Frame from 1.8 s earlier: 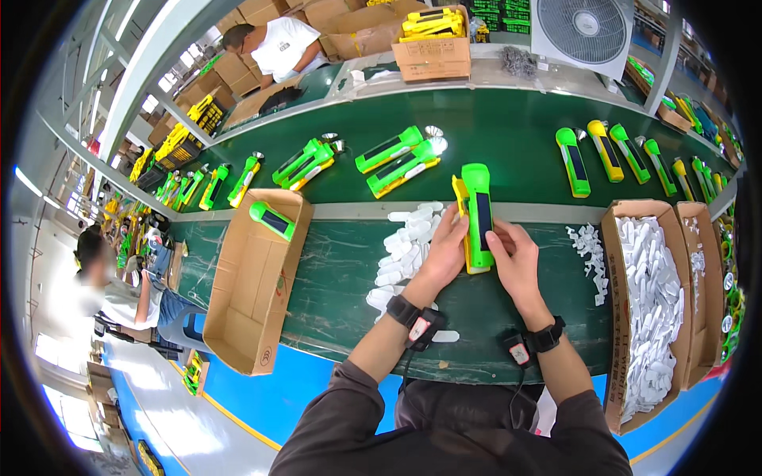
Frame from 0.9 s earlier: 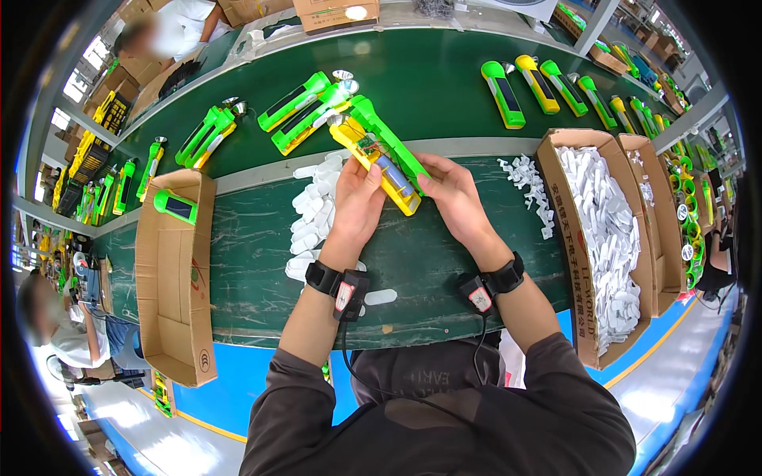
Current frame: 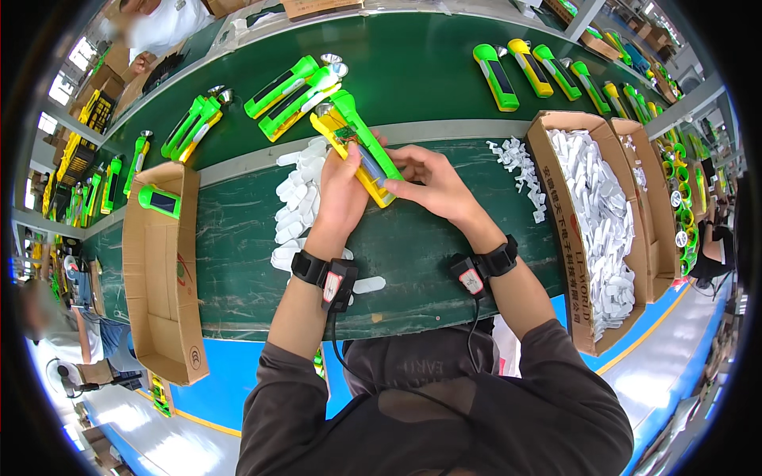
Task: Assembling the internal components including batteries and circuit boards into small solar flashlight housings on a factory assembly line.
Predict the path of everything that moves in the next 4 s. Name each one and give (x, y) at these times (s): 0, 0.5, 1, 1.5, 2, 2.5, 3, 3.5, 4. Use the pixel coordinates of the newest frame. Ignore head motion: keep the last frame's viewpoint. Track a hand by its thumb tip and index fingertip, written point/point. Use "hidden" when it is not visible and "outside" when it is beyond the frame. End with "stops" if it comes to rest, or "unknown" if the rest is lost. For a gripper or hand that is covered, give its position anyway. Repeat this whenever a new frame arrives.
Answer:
green and yellow solar flashlight: (357, 148) (355, 149) (357, 148) (350, 145) (354, 152) (358, 154) (357, 157) (363, 180) (377, 169)
white oval plastic cover: (369, 284) (366, 283) (380, 162) (339, 149) (341, 152) (336, 145) (337, 149) hidden hidden
left hand: (353, 142)/(364, 130) (368, 141)/(364, 131) (372, 146)/(365, 130) (381, 151)/(359, 128) (375, 150)/(366, 135) (345, 141)/(362, 135) (346, 142)/(368, 136) (312, 135)/(356, 132) (374, 153)/(387, 139)
right hand: (387, 184)/(383, 162) (376, 285)/(372, 262) (390, 159)/(393, 153) (349, 147)/(358, 143) (374, 149)/(378, 127) (374, 189)/(383, 166) (371, 191)/(383, 161) (381, 234)/(385, 186) (488, 163)/(499, 155)

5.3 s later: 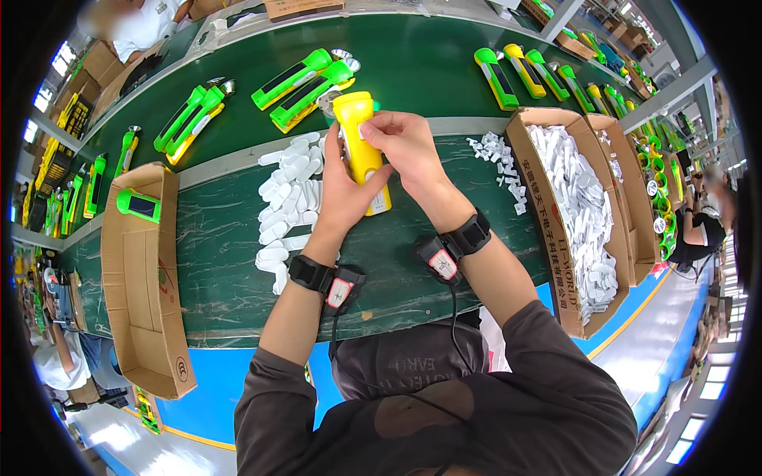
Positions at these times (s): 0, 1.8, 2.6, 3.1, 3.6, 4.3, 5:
green and yellow solar flashlight: (363, 152) (346, 148) (454, 68) (475, 75) stops
green and yellow solar flashlight: (311, 96) (311, 96) (311, 96) (311, 96) (311, 96) (343, 87) (418, 118)
left hand: (390, 167)/(344, 117) (370, 158)/(336, 118) (368, 157)/(342, 126) (376, 168)/(363, 134) (343, 148)/(335, 126) (318, 119)/(299, 92) (392, 160)/(366, 132)
right hand: (359, 130)/(360, 126) (373, 152)/(364, 140) (444, 90)/(462, 70) (411, 108)/(399, 104) (424, 111)/(408, 108) (440, 103)/(419, 99) (390, 130)/(383, 118)

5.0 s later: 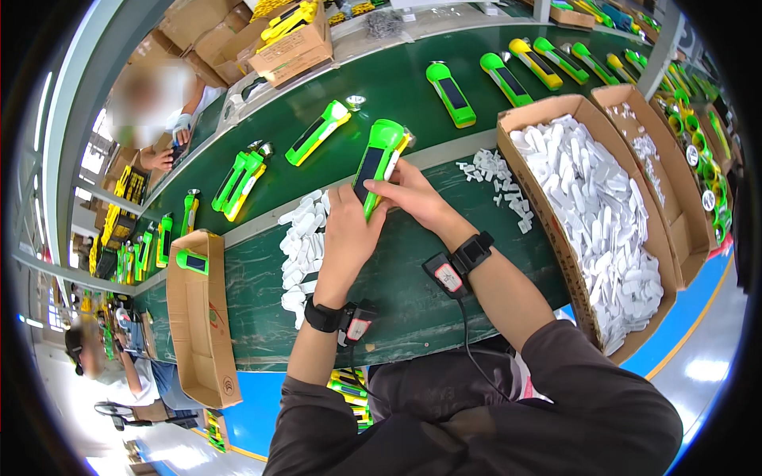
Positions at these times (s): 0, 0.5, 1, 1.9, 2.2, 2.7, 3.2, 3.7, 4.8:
green and yellow solar flashlight: (379, 167) (350, 190) (333, 193) (333, 185) (330, 187) (330, 197) (348, 184) (345, 185) (334, 194)
white oval plastic cover: hidden hidden hidden hidden hidden hidden hidden (274, 240) (311, 200)
left hand: (382, 206)/(353, 186) (333, 184)/(363, 176) (312, 197)/(339, 177) (317, 193)/(336, 178) (314, 195)/(333, 176) (345, 195)/(352, 185) (358, 189)/(366, 188) (353, 194)/(357, 185) (355, 196)/(340, 179)
right hand: (368, 181)/(369, 167) (354, 199)/(356, 171) (361, 218)/(358, 186) (365, 188)/(364, 174) (364, 192)/(364, 179) (318, 218)/(309, 194) (310, 248)/(302, 244) (280, 238)/(264, 230) (312, 195)/(314, 187)

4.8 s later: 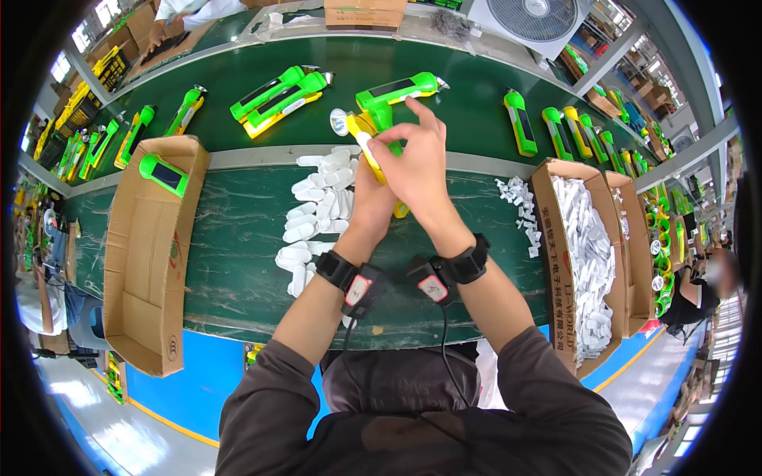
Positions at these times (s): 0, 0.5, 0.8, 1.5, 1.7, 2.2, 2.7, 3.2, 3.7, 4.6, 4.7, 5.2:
green and yellow solar flashlight: (381, 155) (371, 147) (375, 147) (403, 161) (402, 161) (403, 161) (421, 184) (424, 192) (437, 192) (431, 185) stops
left hand: (411, 167)/(393, 143) (389, 158)/(393, 149) (391, 159)/(394, 150) (377, 155)/(392, 149) (368, 153)/(391, 149) (372, 149)/(396, 153) (352, 140)/(394, 143) (355, 141)/(397, 145) (378, 147)/(419, 149) (431, 188)/(423, 167) (431, 192)/(423, 165) (433, 206)/(426, 160)
right hand: (374, 145)/(379, 138) (382, 152)/(387, 152) (380, 155)/(386, 153) (402, 200)/(416, 173) (399, 199)/(414, 174) (394, 198)/(411, 179) (409, 232)/(417, 194) (412, 240)/(410, 211) (451, 221)/(425, 218) (491, 174)/(498, 170) (489, 179)/(492, 171) (469, 172)/(469, 165)

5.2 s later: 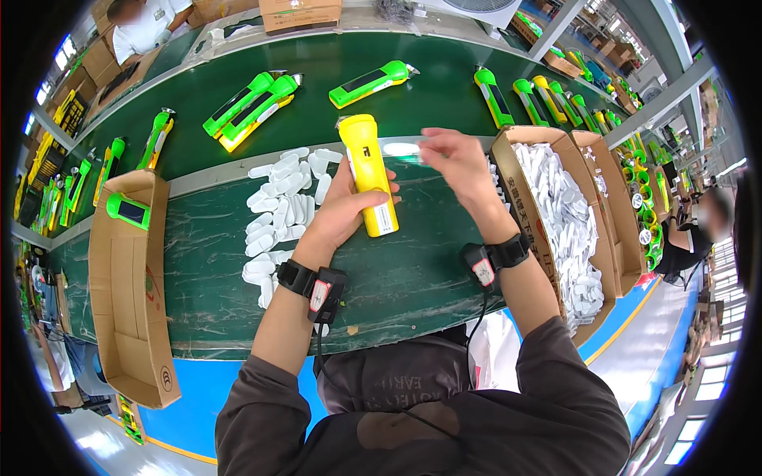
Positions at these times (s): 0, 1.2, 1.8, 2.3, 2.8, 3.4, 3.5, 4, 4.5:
green and yellow solar flashlight: (369, 176) (369, 179) (367, 179) (372, 167) (462, 82) (463, 88) stops
green and yellow solar flashlight: (369, 83) (369, 83) (369, 83) (369, 83) (369, 83) (380, 79) (376, 83) (369, 161) (366, 155)
left hand: (387, 196)/(375, 150) (393, 199)/(373, 149) (385, 197)/(369, 154) (359, 158)/(373, 146) (352, 158)/(374, 152) (367, 161)/(384, 152) (358, 157)/(378, 152) (313, 149)/(374, 148) (319, 151)/(346, 136)
right hand: (421, 154)/(420, 148) (372, 150)/(381, 125) (365, 154)/(366, 131) (395, 185)/(373, 176) (448, 94)/(457, 75) (386, 95)/(364, 87) (382, 99)/(366, 94) (362, 212)/(340, 206) (352, 208)/(364, 163)

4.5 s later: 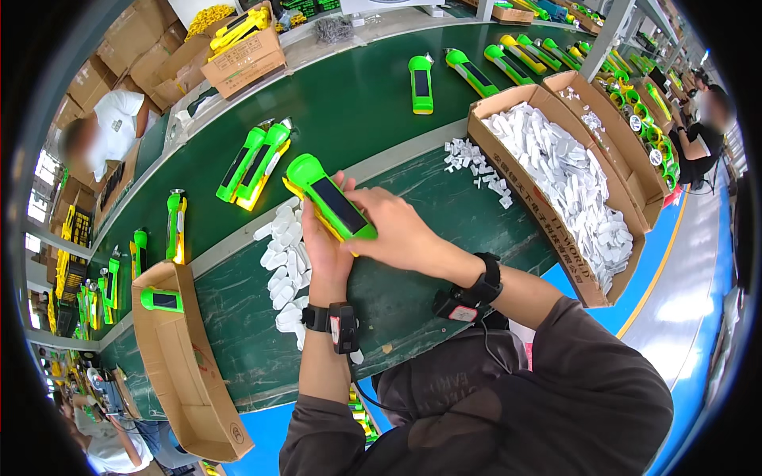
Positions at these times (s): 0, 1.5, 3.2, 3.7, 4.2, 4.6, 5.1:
green and yellow solar flashlight: (330, 202) (335, 196) (108, 383) (137, 382) (138, 373) stops
green and yellow solar flashlight: (263, 165) (263, 165) (263, 165) (263, 165) (263, 165) (296, 139) (356, 133)
left hand: (306, 197)/(327, 175) (310, 198)/(322, 176) (118, 388)/(109, 381) (139, 382)/(139, 388) (193, 196)/(177, 179) (295, 156)/(282, 146) (370, 139)/(343, 138)
right hand: (351, 241)/(349, 196) (373, 218)/(367, 200) (394, 201)/(392, 182) (403, 196)/(404, 184) (406, 190)/(407, 186) (398, 194)/(400, 188) (402, 184)/(407, 162)

